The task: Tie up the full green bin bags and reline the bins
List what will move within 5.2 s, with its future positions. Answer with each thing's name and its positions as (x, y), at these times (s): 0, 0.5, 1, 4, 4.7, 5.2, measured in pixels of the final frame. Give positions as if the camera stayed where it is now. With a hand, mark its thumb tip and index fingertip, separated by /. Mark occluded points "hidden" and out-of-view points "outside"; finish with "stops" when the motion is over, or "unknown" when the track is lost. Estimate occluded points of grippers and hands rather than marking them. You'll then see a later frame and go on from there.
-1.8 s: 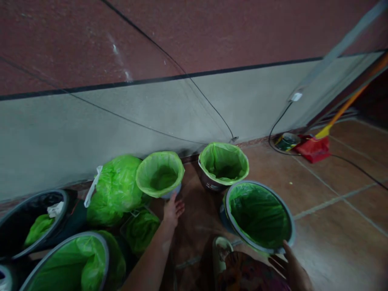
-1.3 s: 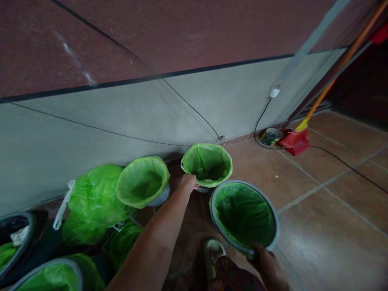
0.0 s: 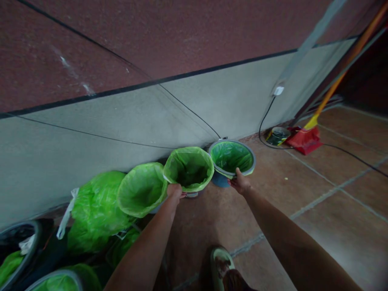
brown bin with green liner: (189, 171) (188, 171) (187, 180) stops
dark teal bin: (64, 281) (64, 281) (64, 281) (182, 248) (161, 250) (173, 248)
grey bin rim ring: (53, 284) (53, 284) (53, 284) (176, 251) (151, 252) (166, 253)
green drawstring bin bag: (58, 283) (58, 283) (58, 283) (181, 244) (160, 244) (173, 245)
left hand: (180, 185)/(181, 185) (179, 185)/(179, 189) (77, 275)/(87, 261) outside outside outside
right hand: (236, 169)/(232, 174) (227, 204)/(225, 209) (272, 283)/(274, 280) outside unknown

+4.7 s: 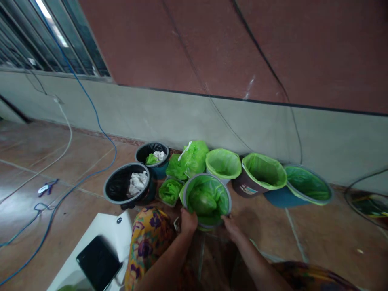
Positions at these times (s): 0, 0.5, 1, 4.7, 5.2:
dark teal bin: (206, 205) (216, 212) (217, 213) (224, 208) (224, 208)
grey bin rim ring: (207, 200) (216, 209) (218, 209) (236, 161) (236, 161)
green drawstring bin bag: (206, 202) (216, 210) (217, 211) (221, 204) (218, 205)
left hand: (192, 213)/(188, 210) (195, 214)/(193, 210) (198, 213)/(197, 209) unknown

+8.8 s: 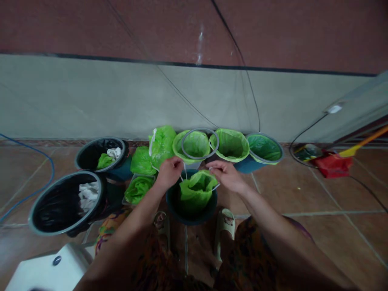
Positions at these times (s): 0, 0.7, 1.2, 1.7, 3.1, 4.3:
green drawstring bin bag: (196, 192) (188, 194) (194, 195) stops
left hand: (185, 164)/(185, 167) (198, 159)/(201, 160) (207, 177)/(208, 182) (195, 170)/(198, 174) (203, 173)/(202, 180) (202, 171)/(203, 175)
right hand: (209, 169)/(206, 167) (189, 181)/(188, 174) (210, 156)/(209, 161) (215, 196)/(222, 197) (205, 176)/(204, 180) (205, 172)/(204, 175)

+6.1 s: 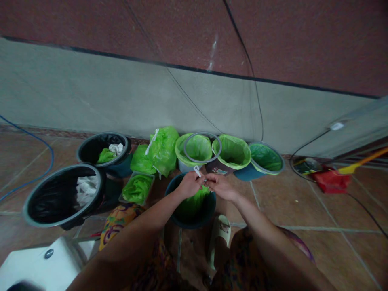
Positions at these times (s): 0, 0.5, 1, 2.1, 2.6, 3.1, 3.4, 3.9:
green drawstring bin bag: (193, 200) (193, 199) (195, 200) (193, 200) (197, 206) (191, 203) (190, 195) (139, 141)
left hand: (205, 180)/(205, 184) (203, 183)/(201, 182) (201, 181)/(205, 182) (191, 183)/(192, 182) (195, 199)/(196, 197) (203, 181)/(203, 185) (193, 171)/(186, 161) (148, 169)/(139, 155)
right hand: (205, 184)/(201, 184) (204, 187)/(205, 190) (204, 182)/(201, 183) (211, 184)/(209, 186) (206, 197)/(203, 180) (199, 198)/(199, 196) (198, 176)/(195, 177) (125, 122)/(127, 127)

